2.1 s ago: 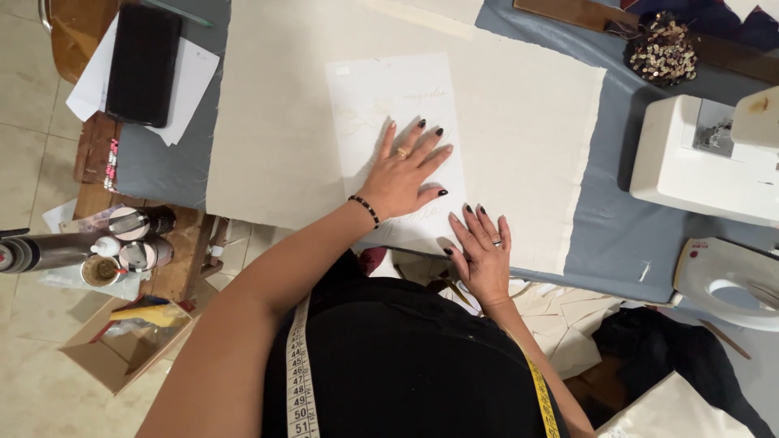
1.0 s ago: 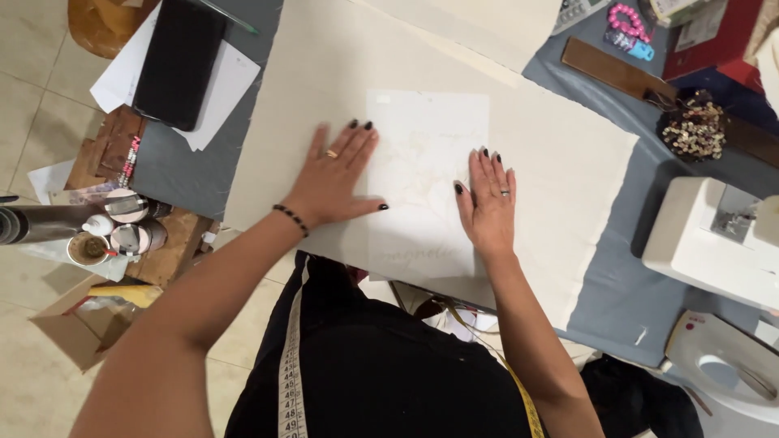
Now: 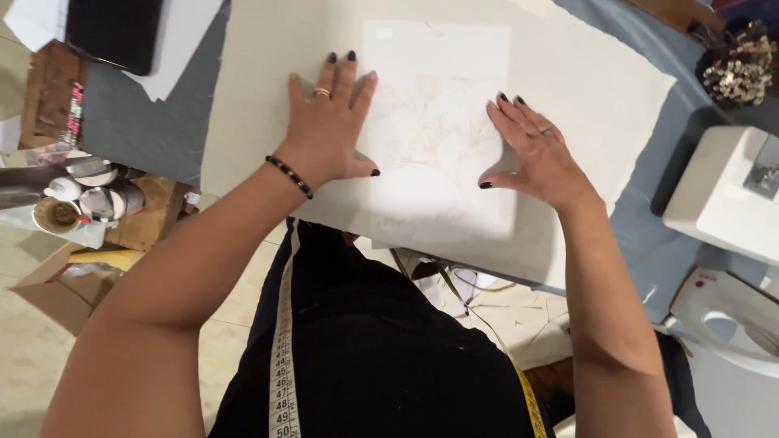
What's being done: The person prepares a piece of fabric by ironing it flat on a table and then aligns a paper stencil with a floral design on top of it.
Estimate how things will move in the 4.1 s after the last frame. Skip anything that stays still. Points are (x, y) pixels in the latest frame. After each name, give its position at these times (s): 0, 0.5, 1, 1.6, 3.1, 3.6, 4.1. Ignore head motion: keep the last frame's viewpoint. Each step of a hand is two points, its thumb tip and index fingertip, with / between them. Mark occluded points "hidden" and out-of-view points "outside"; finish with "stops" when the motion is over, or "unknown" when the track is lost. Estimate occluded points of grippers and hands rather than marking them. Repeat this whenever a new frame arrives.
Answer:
left hand: (377, 170)/(372, 75) (375, 169)/(371, 74) (376, 171)/(371, 76) (373, 175)/(370, 81) (374, 169)/(367, 79) (374, 170)/(366, 81) (406, 162)/(401, 73)

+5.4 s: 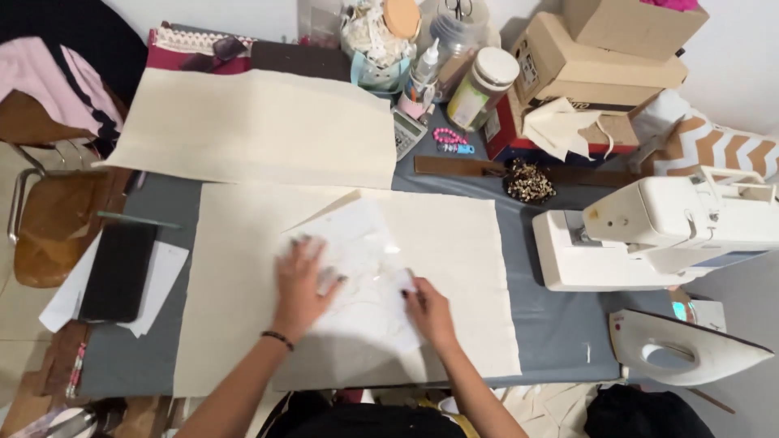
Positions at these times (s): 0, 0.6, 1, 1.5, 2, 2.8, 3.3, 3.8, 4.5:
translucent magnolia flower stencil: (363, 274) (440, 248) (454, 234) (403, 131) (386, 118) (476, 257) stops
rectangular cream fabric piece: (347, 286) (344, 283) (344, 267) (260, 156) (269, 141) (276, 150) stops
irregular cream fabric scrap: hidden hidden hidden hidden hidden hidden (484, 26) (474, 25) outside
left hand: (335, 279)/(320, 241) (246, 206)/(209, 195) (235, 201)/(231, 201) (106, 30)/(99, 23) (169, 46)/(149, 13) (399, 292)/(418, 268) (399, 283)/(413, 263) (400, 283)/(412, 270) (404, 267)/(407, 249)
right hand: (410, 291)/(410, 282) (476, 237)/(489, 241) (489, 228)/(494, 233) (446, 137)/(453, 135) (427, 123)/(433, 124) (522, 174)/(532, 155) (492, 39)/(491, 37) (484, 36)/(481, 41) outside

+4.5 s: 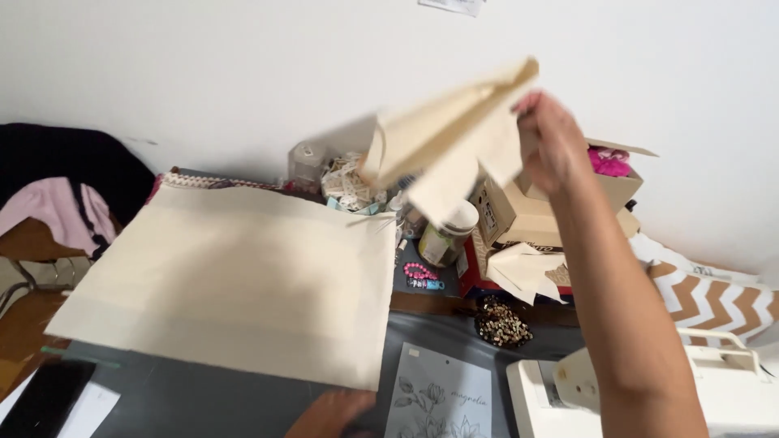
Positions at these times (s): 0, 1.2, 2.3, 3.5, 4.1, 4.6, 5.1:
translucent magnolia flower stencil: (441, 404) (441, 404) (441, 404) (441, 404) (441, 404) (476, 427) outside
irregular cream fabric scrap: (450, 134) outside outside outside outside outside outside
left hand: (358, 424)/(364, 399) outside outside outside outside outside outside
right hand: (527, 130)/(516, 113) outside outside outside outside outside outside

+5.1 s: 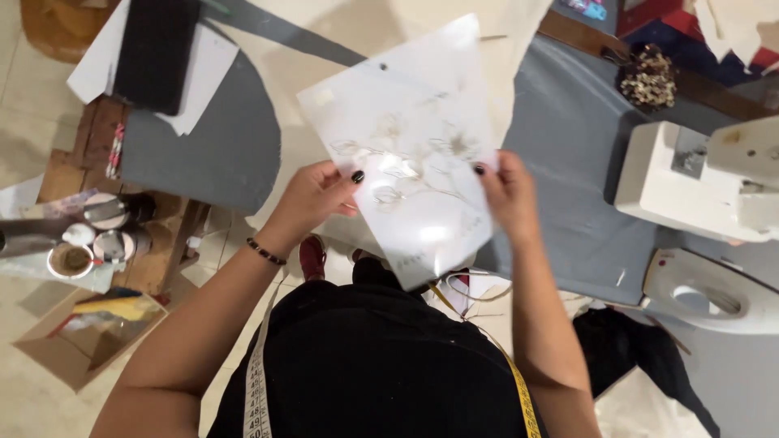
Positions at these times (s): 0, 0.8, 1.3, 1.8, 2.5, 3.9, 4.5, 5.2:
translucent magnolia flower stencil: (408, 152) (363, 169) (361, 170) (368, 174) (360, 178) stops
left hand: (354, 175)/(358, 180) (332, 189)/(324, 193) (316, 171)/(315, 176) (322, 161)/(315, 165) (318, 168)/(314, 172) (336, 239)/(346, 224) (332, 235)/(344, 224) (330, 234)/(344, 224)
right hand: (485, 167)/(489, 158) (452, 189)/(463, 180) (444, 198)/(453, 191) (443, 215)/(451, 206) (438, 203)/(451, 193) stops

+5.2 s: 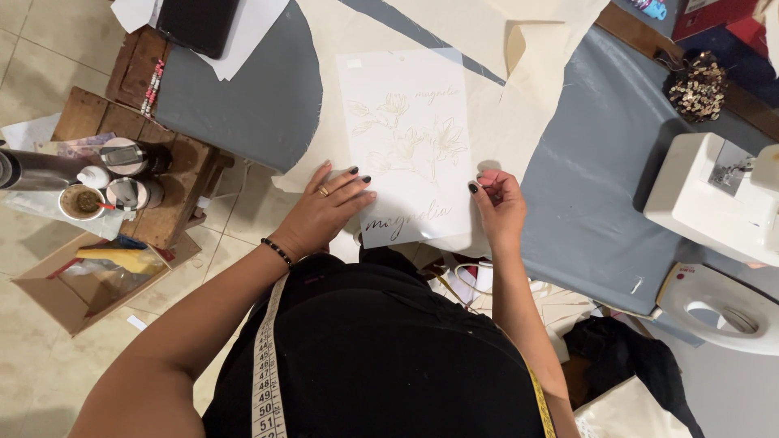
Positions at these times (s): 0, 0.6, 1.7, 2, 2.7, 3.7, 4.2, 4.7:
left hand: (356, 204)/(373, 195) (357, 205)/(371, 196) (355, 205)/(372, 196) (355, 208)/(373, 198) (342, 211)/(372, 199) (355, 209)/(375, 200) (294, 177)/(294, 170) (296, 180)/(289, 188)
right hand: (471, 185)/(485, 178) (470, 185)/(484, 176) (471, 184)/(484, 177) (474, 185)/(486, 183) (474, 187)/(480, 181) (473, 184)/(484, 176) (501, 232)/(511, 226) (484, 257)/(486, 260)

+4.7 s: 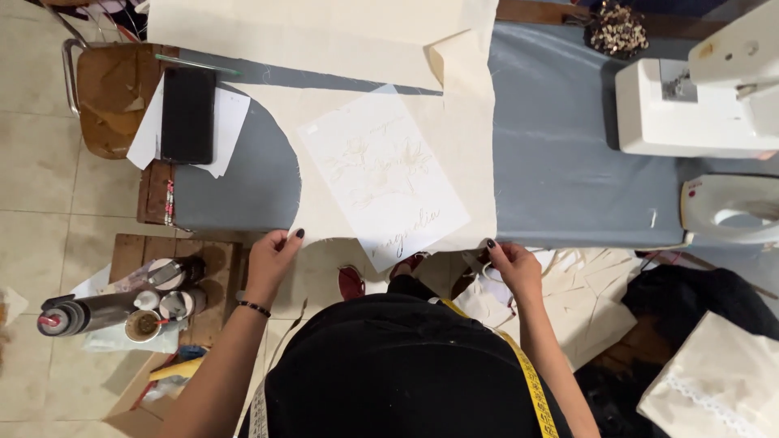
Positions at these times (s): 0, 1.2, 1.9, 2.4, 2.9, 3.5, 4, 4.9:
left hand: (300, 235)/(297, 244) (371, 245)/(380, 239) (338, 231)/(352, 227) (333, 232)/(355, 225) (333, 234)/(350, 228) (332, 231)/(353, 225) (332, 232)/(353, 224) (365, 259)/(371, 251)
right hand: (488, 243)/(493, 246) (450, 225)/(462, 220) (441, 246)/(440, 250) (439, 243)/(439, 249) (441, 241)/(441, 248) (439, 243)/(440, 251) (438, 242)/(439, 251) (458, 220)/(460, 218)

